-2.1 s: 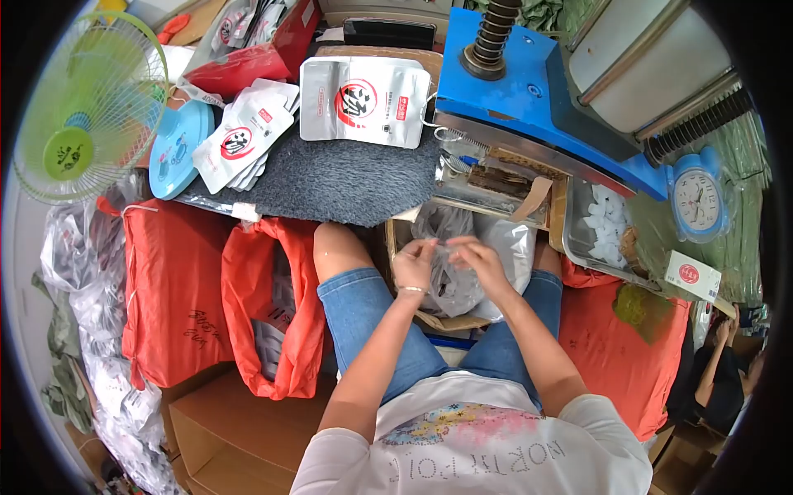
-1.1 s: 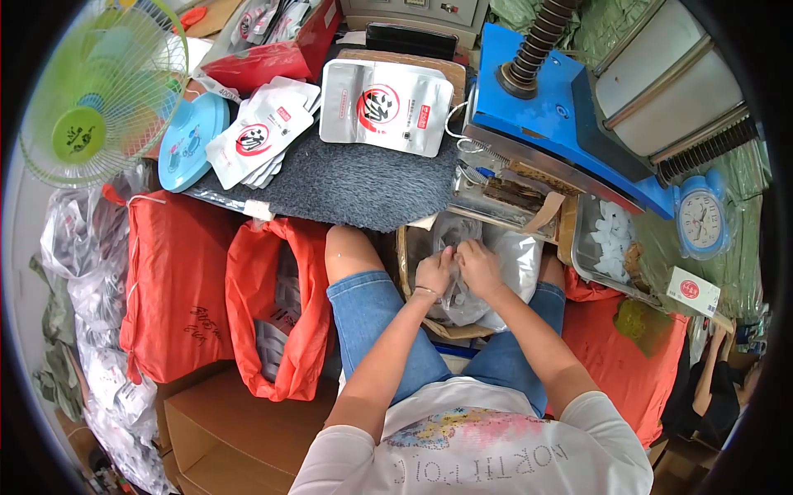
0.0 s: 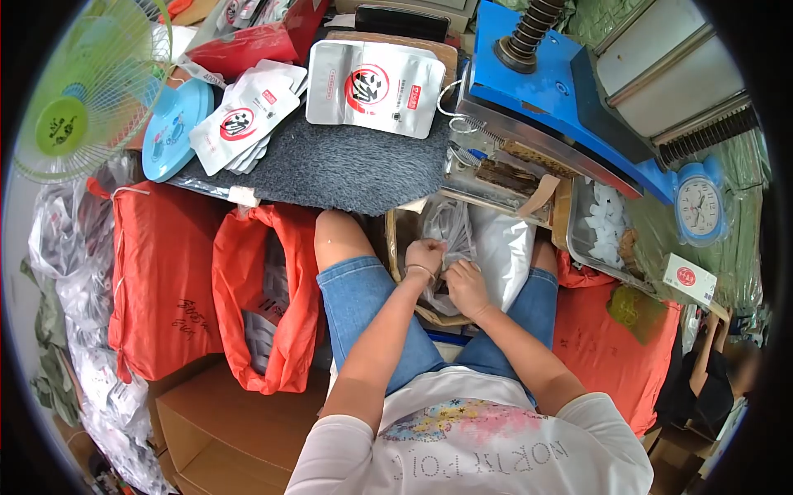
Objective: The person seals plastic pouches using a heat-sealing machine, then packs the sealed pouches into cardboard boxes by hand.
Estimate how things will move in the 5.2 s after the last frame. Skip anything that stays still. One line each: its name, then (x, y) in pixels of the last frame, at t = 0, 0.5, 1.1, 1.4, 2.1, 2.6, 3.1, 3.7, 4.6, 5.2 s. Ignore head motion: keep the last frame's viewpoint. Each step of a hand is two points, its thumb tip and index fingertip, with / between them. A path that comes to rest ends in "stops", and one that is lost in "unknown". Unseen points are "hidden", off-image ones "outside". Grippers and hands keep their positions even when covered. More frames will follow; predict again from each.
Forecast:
clear plastic bag full of pouches: (446, 254) (447, 263) (439, 290) (456, 292) hidden outside hidden hidden hidden hidden
clear plastic liner bag: (503, 254) (503, 254) (503, 254) (503, 254) (503, 254) (503, 254) (485, 272) (506, 281) (492, 256) (462, 282)
left hand: (447, 245)/(442, 249) (441, 324)/(433, 326) (458, 374)/(452, 358) (425, 387)/(423, 384) unknown
right hand: (448, 278)/(447, 277) (475, 192)/(483, 183) (479, 262)/(475, 262) (511, 296)/(507, 294) (309, 436)/(292, 428) (446, 350)/(441, 344) (535, 243)/(526, 241) (558, 241)/(553, 234) (568, 256)/(565, 249) (507, 285)/(511, 270)

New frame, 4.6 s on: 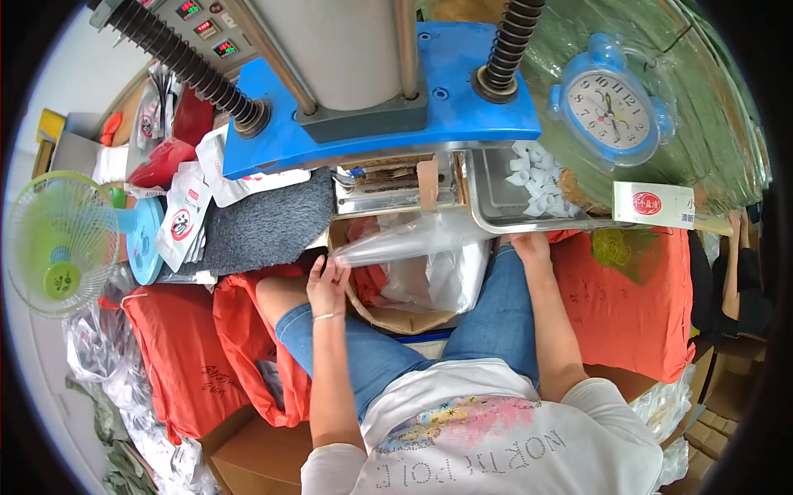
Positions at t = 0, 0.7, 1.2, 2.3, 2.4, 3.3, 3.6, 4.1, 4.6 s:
clear plastic liner bag: (428, 245) (427, 274) (411, 270) (405, 267) stops
stack of silver pouches: hidden hidden hidden hidden hidden (272, 344) (231, 355) (373, 397) (368, 374)
left hand: (337, 261)/(336, 254) (366, 323)/(346, 302) (326, 253)/(320, 245) (312, 320)/(303, 306) (276, 350)/(270, 341) (275, 346)/(270, 342) (235, 382)/(225, 383) (351, 402)/(333, 387) (343, 389)/(326, 363)
right hand: (525, 211)/(520, 205) (478, 261)/(478, 244) (487, 227)/(484, 213) (513, 185)/(515, 164) (515, 184)/(512, 166) (414, 275)/(409, 279) (411, 233)/(404, 229) (403, 311)/(390, 300) (381, 352)/(367, 346)

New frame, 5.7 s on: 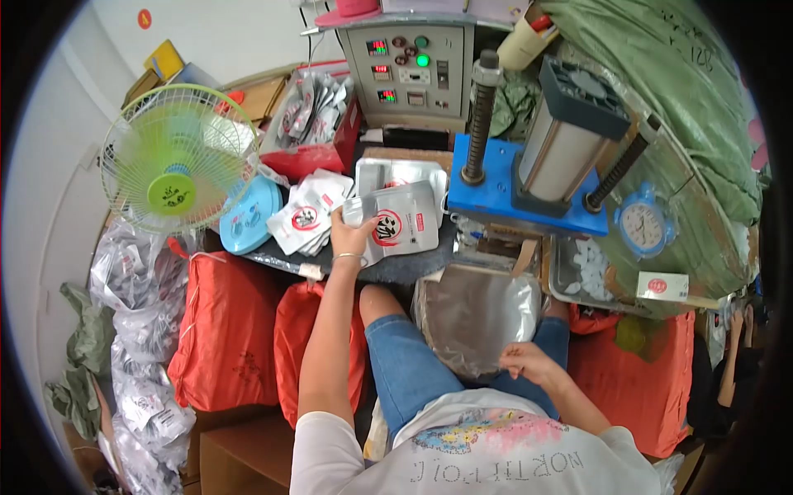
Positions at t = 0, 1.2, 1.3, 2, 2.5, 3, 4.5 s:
stack of silver pouches: (396, 222) (418, 223) stops
silver pouch with red logo: hidden (424, 244) (422, 269) (499, 304) (494, 277) (493, 282) hidden
silver pouch with red logo: hidden hidden hidden hidden hidden (424, 252) (504, 276)
white plastic spout: hidden hidden (571, 354) (513, 277) (497, 242) hidden hidden
left hand: (375, 220)/(347, 206) (448, 283)/(433, 251) (436, 289)/(436, 272) (501, 307)/(493, 308) (494, 264)/(487, 265) (438, 288)/(425, 259) (446, 282)/(439, 283)
right hand: (503, 360)/(503, 359) (633, 330)/(629, 332) (578, 346)/(570, 346) (512, 270)/(514, 264) (567, 256)/(568, 249) (568, 263)/(568, 253) (548, 267)/(549, 259)

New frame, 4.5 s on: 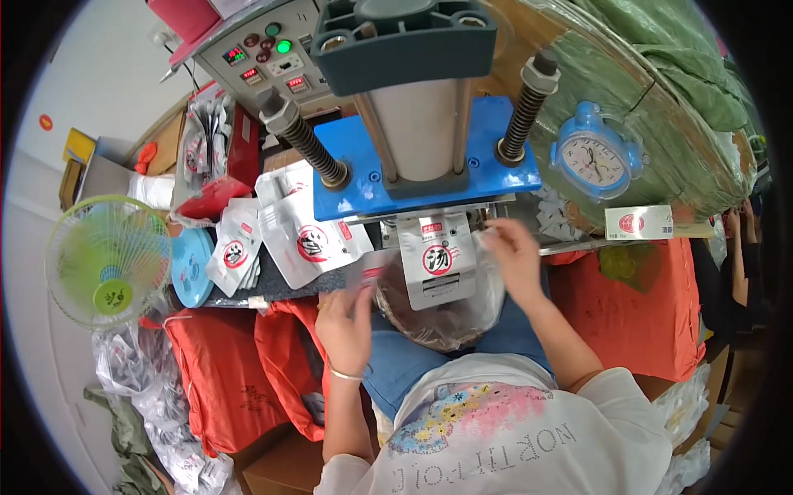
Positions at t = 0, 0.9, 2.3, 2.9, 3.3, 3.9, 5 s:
silver pouch with red logo: (365, 272) (441, 278) hidden hidden hidden hidden hidden
silver pouch with red logo: hidden hidden (445, 276) (436, 259) (436, 259) hidden hidden
silver pouch with red logo: hidden hidden hidden (339, 251) (359, 274) hidden hidden
silver pouch with red logo: hidden hidden hidden hidden hidden (331, 251) (437, 257)
white plastic spout: (481, 238) (438, 220) hidden hidden hidden hidden hidden
white plastic spout: hidden hidden hidden (519, 206) (463, 229) (433, 284) (432, 216)
left hand: (368, 292)/(361, 294) (433, 265)/(430, 269) (436, 276)/(432, 281) (372, 272)/(342, 253) (347, 295)/(336, 295) (342, 266)/(345, 254) (429, 254)/(428, 259)
right hand: (489, 234)/(489, 223) (464, 226)/(464, 216) (455, 236)/(445, 229) (513, 201)/(514, 194) (474, 233)/(465, 217) (436, 281)/(428, 270) (474, 234)/(478, 211)

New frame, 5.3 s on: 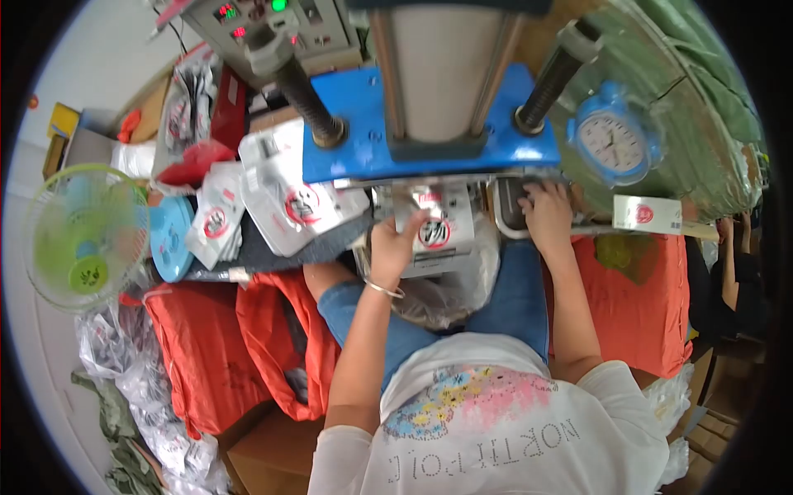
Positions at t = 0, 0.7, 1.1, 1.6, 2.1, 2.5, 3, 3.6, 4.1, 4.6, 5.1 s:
silver pouch with red logo: hidden (424, 259) (405, 260) (459, 293) (442, 266) (433, 230) (431, 230) hidden hidden hidden hidden
silver pouch with red logo: (435, 230) (408, 242) (408, 242) (408, 242) hidden hidden hidden hidden hidden hidden hidden
silver pouch with red logo: hidden hidden hidden hidden hidden hidden (327, 252) (454, 255) (453, 219) (453, 219) hidden
silver pouch with red logo: hidden hidden hidden hidden hidden hidden hidden hidden (309, 208) (432, 255) (434, 232)
white plastic spout: hidden (528, 195) (529, 187) (469, 227) (445, 235) (421, 185) hidden hidden hidden hidden hidden
white plastic spout: hidden hidden hidden hidden hidden hidden (520, 188) (444, 204) hidden hidden hidden
left hand: (414, 217)/(416, 222) (428, 260)/(427, 254) (426, 275)/(425, 277) (453, 284)/(456, 281) (443, 264)/(437, 262) (423, 211)/(416, 216) (349, 263)/(345, 250) (429, 248)/(425, 253) (362, 226)/(322, 203) (424, 268)/(413, 269) (420, 220)/(407, 219)
right hand: (528, 199)/(532, 188) (516, 192)/(523, 187) (523, 187)/(529, 178) (464, 226)/(467, 212) (447, 226)/(444, 222) (522, 194)/(524, 182) (514, 194)/(517, 183) (459, 205)/(462, 195) (514, 178)/(517, 166) (456, 211)/(451, 195) (518, 175)/(515, 156)

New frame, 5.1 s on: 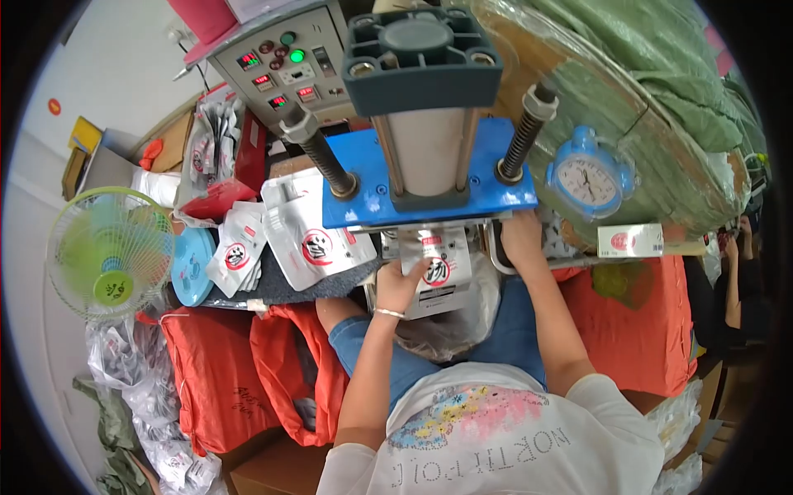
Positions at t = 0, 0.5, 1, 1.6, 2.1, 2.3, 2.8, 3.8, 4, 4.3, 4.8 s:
silver pouch with red logo: hidden (364, 270) (444, 297) (434, 269) (435, 259) (435, 259) hidden hidden hidden hidden hidden
silver pouch with red logo: hidden hidden hidden hidden (342, 278) (430, 288) (429, 270) (416, 249) hidden hidden hidden
silver pouch with red logo: hidden hidden hidden hidden hidden hidden hidden (435, 288) (428, 276) stops
silver pouch with red logo: hidden hidden hidden hidden hidden hidden hidden hidden hidden (323, 248) (420, 287)
white plastic spout: hidden (510, 228) (444, 254) (427, 229) hidden hidden hidden hidden hidden hidden hidden
white plastic spout: hidden hidden hidden hidden (500, 233) (455, 259) (421, 229) hidden hidden hidden hidden
white plastic spout: hidden hidden hidden hidden hidden hidden hidden (437, 256) (424, 231) hidden hidden
left hand: (423, 260)/(412, 259) (359, 296)/(355, 291) (438, 288)/(432, 295) (426, 255)/(421, 257) (362, 291)/(356, 286) (411, 300)/(403, 303) (417, 254)/(416, 262) (428, 292)/(422, 299) (421, 267)/(419, 271) (380, 253)/(351, 242) (408, 300)/(397, 299)
right hand: (512, 216)/(509, 198) (511, 229)/(512, 218) (448, 250)/(440, 243) (504, 220)/(503, 208) (505, 228)/(501, 226) (470, 257)/(461, 251) (500, 221)/(500, 207) (442, 253)/(440, 243) (486, 234)/(486, 218) (507, 237)/(501, 227) (470, 249)/(455, 233)

